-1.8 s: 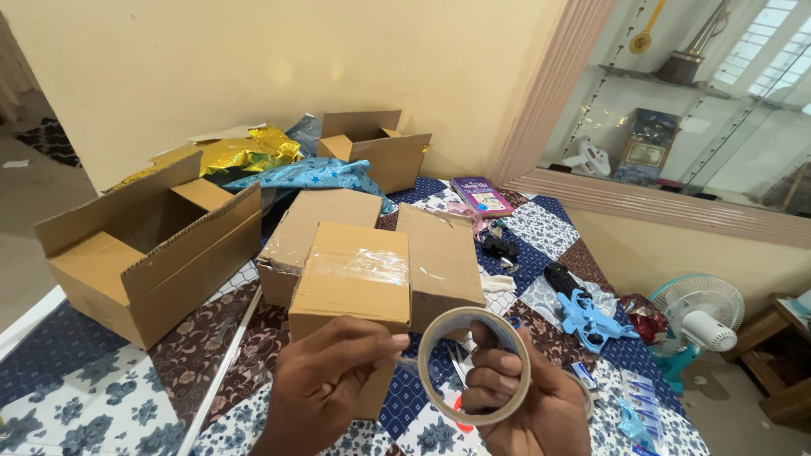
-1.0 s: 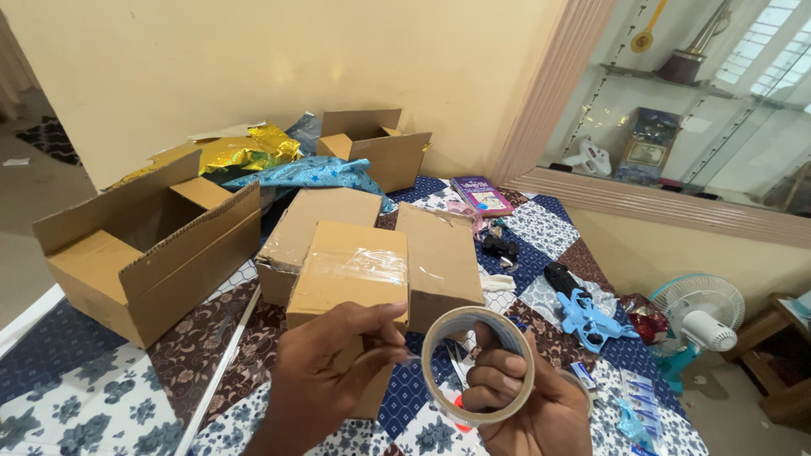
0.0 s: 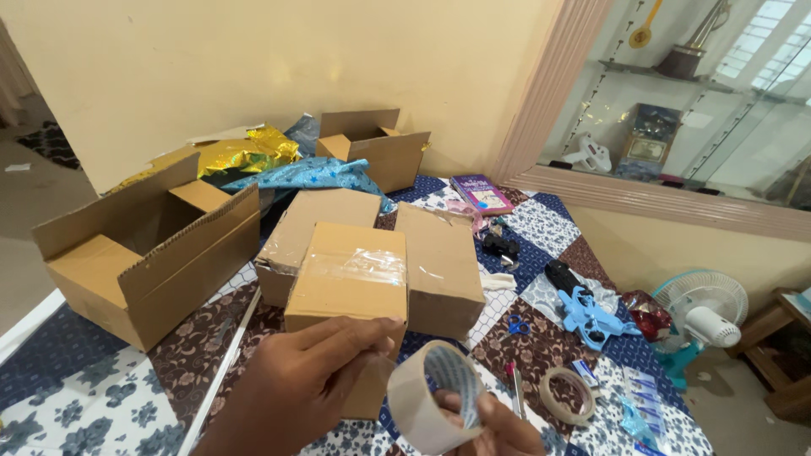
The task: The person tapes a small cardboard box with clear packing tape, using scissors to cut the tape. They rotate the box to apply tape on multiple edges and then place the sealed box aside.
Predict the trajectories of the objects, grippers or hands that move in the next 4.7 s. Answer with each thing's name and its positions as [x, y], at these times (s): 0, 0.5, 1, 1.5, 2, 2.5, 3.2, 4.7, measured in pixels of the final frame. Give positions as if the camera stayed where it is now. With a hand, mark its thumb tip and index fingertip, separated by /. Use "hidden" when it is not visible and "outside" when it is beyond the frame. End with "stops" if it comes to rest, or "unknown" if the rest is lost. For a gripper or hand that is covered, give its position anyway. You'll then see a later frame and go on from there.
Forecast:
wide clear packing tape roll: [436, 396] [441, 374] [444, 309] [251, 302] [105, 412] [167, 404] [258, 374] [288, 411]
small yellow-brown taped cardboard box: [348, 299] [348, 299] [348, 299] [348, 299] [325, 300] [326, 300] [545, 264] [354, 330]
left hand: [372, 357]/[385, 327] [382, 344]/[387, 317] [381, 272]/[384, 250] [208, 247]/[207, 227] [52, 351]/[54, 329] [120, 353]/[125, 336] [240, 343]/[257, 318] [256, 382]/[269, 359]
right hand: [487, 393]/[445, 368] [497, 362]/[454, 342] [473, 346]/[451, 274] [365, 361]/[376, 255] [301, 307]/[348, 292] [358, 318]/[388, 238] [589, 304]/[583, 306] [439, 396]/[427, 388]

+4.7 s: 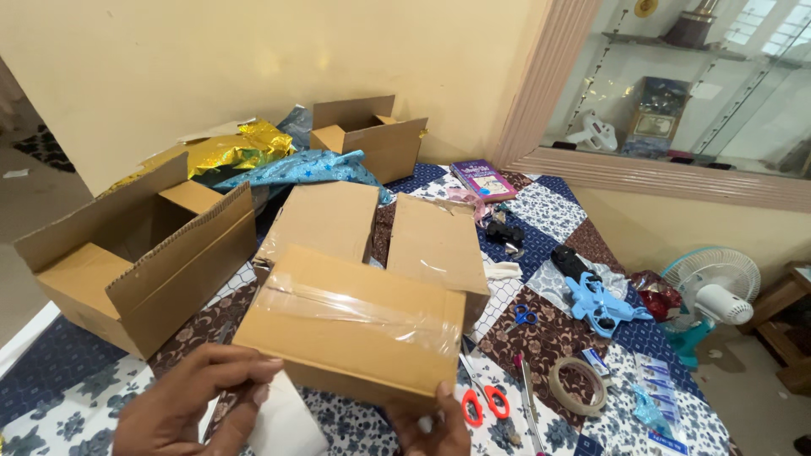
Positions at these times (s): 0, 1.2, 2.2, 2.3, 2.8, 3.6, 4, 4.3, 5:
wide clear packing tape roll: [286, 419] [348, 399] [400, 332] [414, 311] [444, 277] [441, 291] [436, 299] [437, 310] [442, 286]
small yellow-brown taped cardboard box: [355, 327] [356, 247] [339, 243] [344, 244] [362, 220] [405, 216] stops
left hand: [252, 390]/[264, 367] [328, 364]/[342, 339] [327, 316]/[318, 303] [329, 290]/[292, 265] [381, 271]/[351, 212] [365, 267]/[364, 252] [382, 266]/[383, 269] [366, 268]/[366, 270] [348, 228]/[343, 234]
right hand: [444, 388]/[433, 380] [389, 336]/[368, 336] [405, 367]/[409, 336] [416, 344]/[416, 317] [458, 305]/[457, 291] [455, 324]/[456, 309] [444, 336]/[448, 324] [439, 346]/[449, 328] [442, 299]/[459, 288]

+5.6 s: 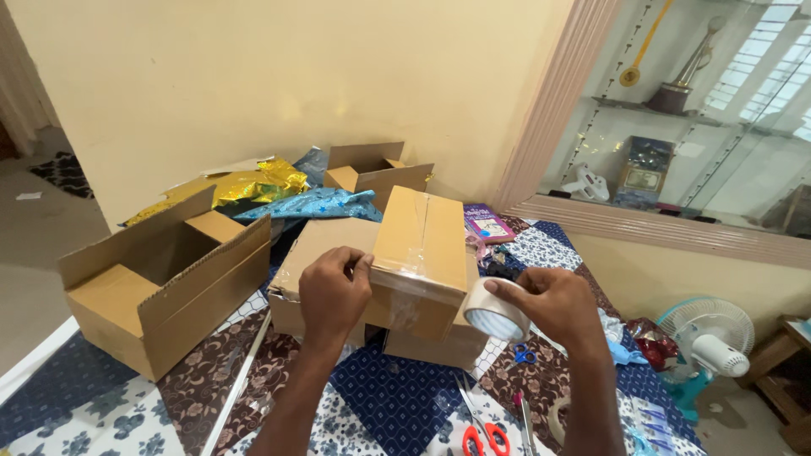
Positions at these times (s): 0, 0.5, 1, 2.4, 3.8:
small yellow-brown taped cardboard box: [417, 258] [417, 258] [417, 258] [426, 256] [428, 243]
left hand: [367, 257]/[361, 263] [368, 255]/[363, 261] [362, 252]/[355, 256] [406, 290]/[421, 263] [460, 290]/[467, 275]
right hand: [490, 287]/[518, 306] [482, 285]/[513, 287] [478, 290]/[513, 289] [470, 287]/[508, 291] [510, 285]/[499, 303]

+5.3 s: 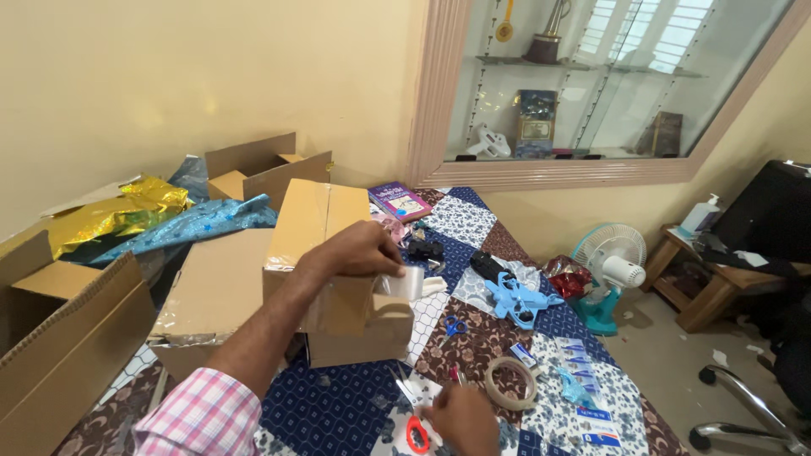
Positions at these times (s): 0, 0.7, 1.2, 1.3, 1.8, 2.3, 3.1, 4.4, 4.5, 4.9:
wide clear packing tape roll: [400, 281] [403, 273] [405, 276] [407, 275] [408, 277] [411, 263] [370, 213] stops
orange-handled scissors: [416, 418] [400, 391] [376, 339] [378, 334] [387, 337] [389, 347] [398, 397] stops
left hand: [395, 276]/[396, 263] [399, 270]/[401, 259] [401, 270]/[402, 259] [403, 269]/[403, 258] [403, 270]/[405, 258] [414, 257]/[410, 249] [348, 202]/[357, 200] stops
right hand: [421, 412]/[440, 413] [406, 421]/[400, 405] [372, 354]/[367, 352] [374, 349]/[369, 348] [380, 349]/[381, 357] [380, 356]/[382, 366] [386, 323]/[395, 304] [368, 287]/[378, 267] [365, 291]/[375, 261] [362, 294]/[362, 265]

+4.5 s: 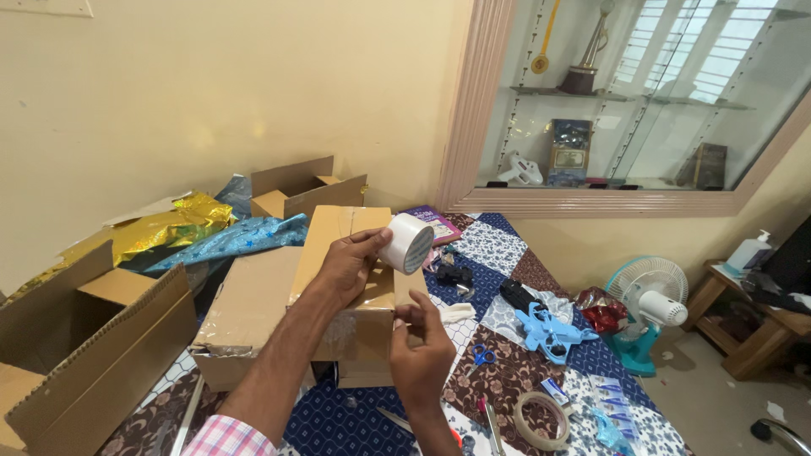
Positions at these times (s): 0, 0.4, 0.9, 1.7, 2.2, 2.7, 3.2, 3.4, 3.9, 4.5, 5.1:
wide clear packing tape roll: [407, 243] [408, 245] [406, 244] [407, 290] [392, 333] [385, 352] [401, 377] [421, 368] [424, 374] [419, 376] [450, 387]
left hand: [384, 234]/[391, 231] [387, 235]/[393, 233] [385, 237]/[391, 233] [380, 266]/[397, 268] [362, 330]/[368, 313] [359, 335]/[351, 327] [315, 317]/[321, 316] [269, 315]/[264, 298] [292, 307]/[284, 288] [284, 310]/[286, 288] [413, 307]/[349, 246]
right hand: [400, 323]/[412, 293] [398, 327]/[399, 296] [385, 335]/[401, 318] [406, 307]/[421, 290] [390, 345]/[391, 327] [385, 364]/[385, 347] [418, 382]/[411, 372] [443, 371]/[438, 357] [448, 376]/[441, 362] [444, 377]/[437, 367] [471, 386]/[465, 375]

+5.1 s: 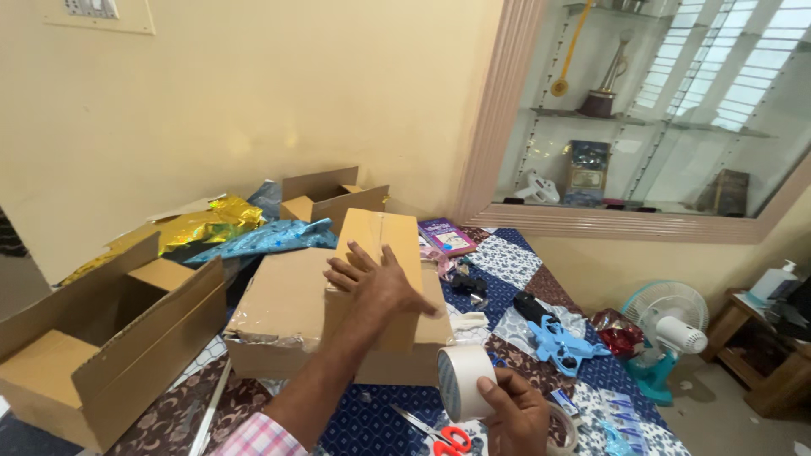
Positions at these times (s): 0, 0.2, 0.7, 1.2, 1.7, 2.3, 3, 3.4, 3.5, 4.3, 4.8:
wide clear packing tape roll: [466, 383] [474, 384] [466, 368] [461, 379] [459, 382] [461, 388] [420, 359] [430, 338] [430, 335] [404, 340] [400, 348]
small yellow-brown taped cardboard box: [375, 276] [361, 275] [364, 274] [352, 274] [356, 273] [331, 268] [322, 286] stops
left hand: [436, 304]/[380, 245] [376, 302]/[383, 258] [384, 280]/[373, 219] [346, 275]/[364, 264] [364, 261]/[362, 254] [387, 294]/[370, 264] [340, 324]/[347, 282] [362, 317]/[378, 356] [357, 315]/[380, 362] [360, 343]/[360, 350] [340, 358]/[343, 361]
right hand: [486, 382]/[481, 373] [494, 385]/[488, 376] [474, 372]/[472, 361] [468, 379]/[464, 372] [464, 381]/[460, 376] [468, 386]/[463, 379] [422, 383]/[423, 362] [419, 378]/[418, 359] [422, 376]/[415, 358] [424, 376]/[417, 366] [411, 330]/[423, 300]

